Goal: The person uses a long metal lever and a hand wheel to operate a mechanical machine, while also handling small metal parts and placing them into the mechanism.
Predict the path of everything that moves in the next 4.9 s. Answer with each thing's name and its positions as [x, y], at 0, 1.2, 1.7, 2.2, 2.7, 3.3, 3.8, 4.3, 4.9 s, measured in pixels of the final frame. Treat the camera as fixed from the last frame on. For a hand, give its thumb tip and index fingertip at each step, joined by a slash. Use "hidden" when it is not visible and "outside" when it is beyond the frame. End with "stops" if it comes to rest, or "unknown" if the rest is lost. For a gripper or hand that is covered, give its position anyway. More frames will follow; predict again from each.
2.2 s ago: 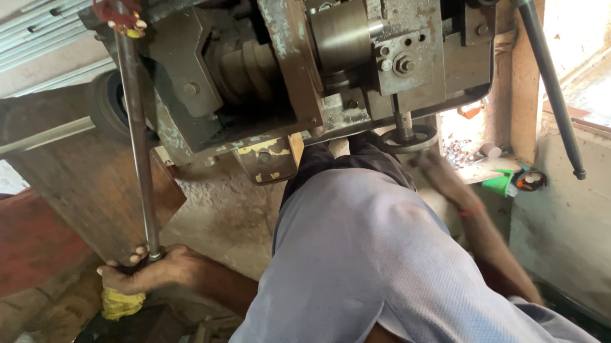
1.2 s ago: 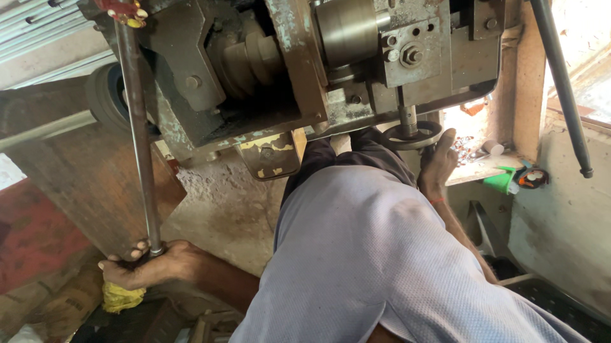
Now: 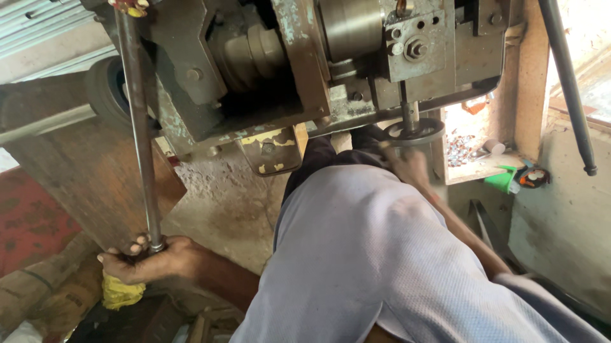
right hand: [392, 142]/[395, 150] [378, 148]/[375, 140] [390, 146]/[389, 145] [464, 122]/[429, 138] [451, 127]/[428, 153] [398, 155]/[394, 158] [385, 148]/[385, 147] [405, 139]/[400, 152] [467, 116]/[439, 148]

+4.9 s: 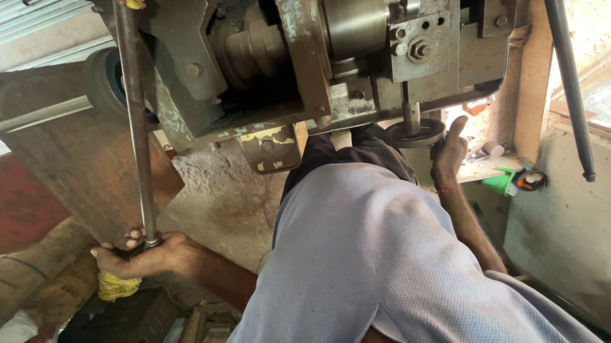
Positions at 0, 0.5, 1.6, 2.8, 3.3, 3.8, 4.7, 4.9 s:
long metal lever: [137, 120] [136, 117] [145, 123] stops
left hand: [94, 255]/[108, 245] [92, 252]/[113, 245] [93, 251]/[109, 242] [99, 250]/[114, 240] [101, 250]/[114, 238] [96, 254]/[113, 245] [99, 250]/[118, 242] [100, 250]/[121, 243]
right hand: [470, 120]/[441, 151] [417, 132]/[408, 137] [397, 141]/[394, 144] [415, 135]/[416, 131] [400, 154]/[398, 157] [401, 149]/[400, 141] [468, 121]/[431, 132] [470, 114]/[434, 136]

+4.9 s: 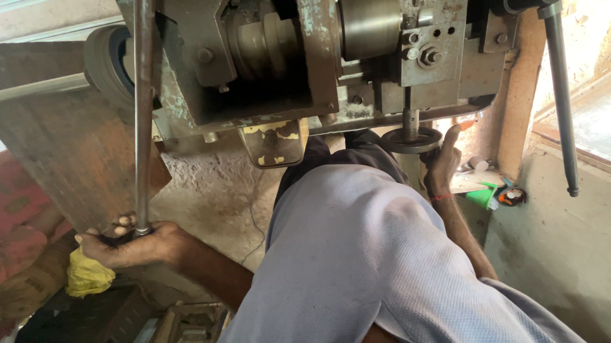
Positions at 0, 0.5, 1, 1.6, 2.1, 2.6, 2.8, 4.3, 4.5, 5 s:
left hand: [78, 239]/[103, 232] [77, 239]/[97, 230] [103, 246]/[107, 232] [74, 238]/[92, 229] [79, 239]/[95, 229] [79, 237]/[96, 228] [76, 235]/[96, 227] [83, 247]/[92, 229] [84, 244]/[94, 230] [85, 238]/[102, 230]
right hand: [461, 126]/[426, 144] [400, 138]/[397, 134] [399, 141]/[388, 136] [401, 142]/[396, 138] [459, 130]/[423, 131] [423, 139]/[410, 142] [381, 144]/[383, 140] [451, 135]/[422, 134] [460, 132]/[423, 136] [420, 147]/[410, 151]

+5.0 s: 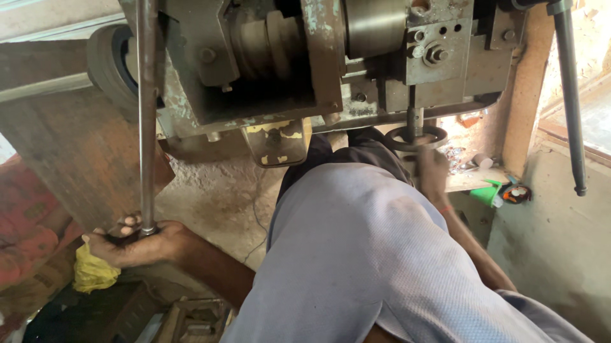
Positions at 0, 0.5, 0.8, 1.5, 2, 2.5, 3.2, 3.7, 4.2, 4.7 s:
left hand: [87, 240]/[104, 232] [80, 241]/[97, 234] [107, 244]/[101, 237] [80, 247]/[95, 233] [80, 243]/[98, 234] [84, 240]/[104, 234] [91, 240]/[101, 229] [77, 244]/[97, 236] stops
right hand: [422, 143]/[411, 147] [401, 161]/[396, 165] [403, 136]/[392, 133] [407, 139]/[398, 154] [460, 126]/[425, 130] [413, 140]/[407, 148] [404, 142]/[400, 138] [419, 142]/[415, 137] [457, 130]/[425, 129] [462, 123]/[424, 140]

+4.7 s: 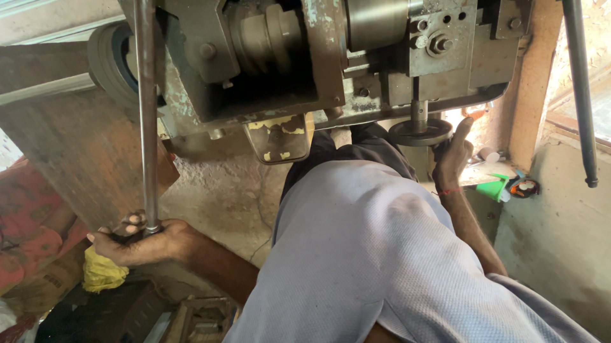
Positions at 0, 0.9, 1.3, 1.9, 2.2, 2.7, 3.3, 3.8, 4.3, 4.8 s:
left hand: [92, 238]/[111, 232] [95, 234]/[111, 227] [80, 239]/[97, 230] [132, 240]/[113, 231] [93, 248]/[101, 234] [94, 248]/[96, 234] [91, 242]/[103, 231] [92, 244]/[104, 234] [110, 250]/[105, 233] [93, 239]/[105, 232]
right hand: [472, 120]/[434, 138] [394, 149]/[392, 149] [385, 148]/[384, 152] [388, 143]/[389, 140] [413, 154]/[410, 147] [431, 133]/[418, 148] [471, 128]/[441, 153] [386, 142]/[387, 143] [398, 150]/[392, 148] [423, 147]/[414, 151]

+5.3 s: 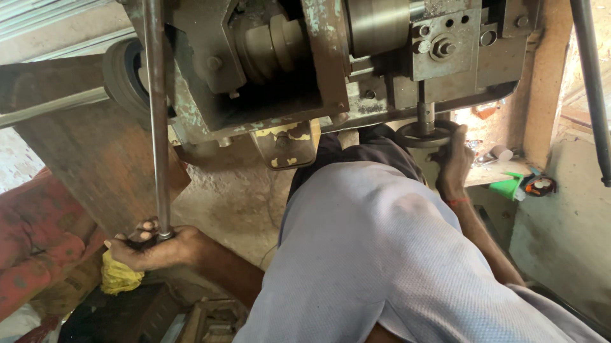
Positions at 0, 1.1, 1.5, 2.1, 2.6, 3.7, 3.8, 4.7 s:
left hand: [113, 250]/[121, 237] [113, 247]/[120, 234] [155, 225]/[126, 238] [109, 247]/[120, 240] [108, 243]/[131, 240] [116, 251]/[116, 235] [117, 249]/[115, 234] [114, 253]/[113, 238]
right hand: [466, 133]/[439, 132] [411, 142]/[411, 142] [411, 145]/[406, 144] [433, 134]/[427, 127] [480, 123]/[442, 123] [444, 137]/[435, 134] [428, 150]/[419, 152] [410, 144]/[411, 136]

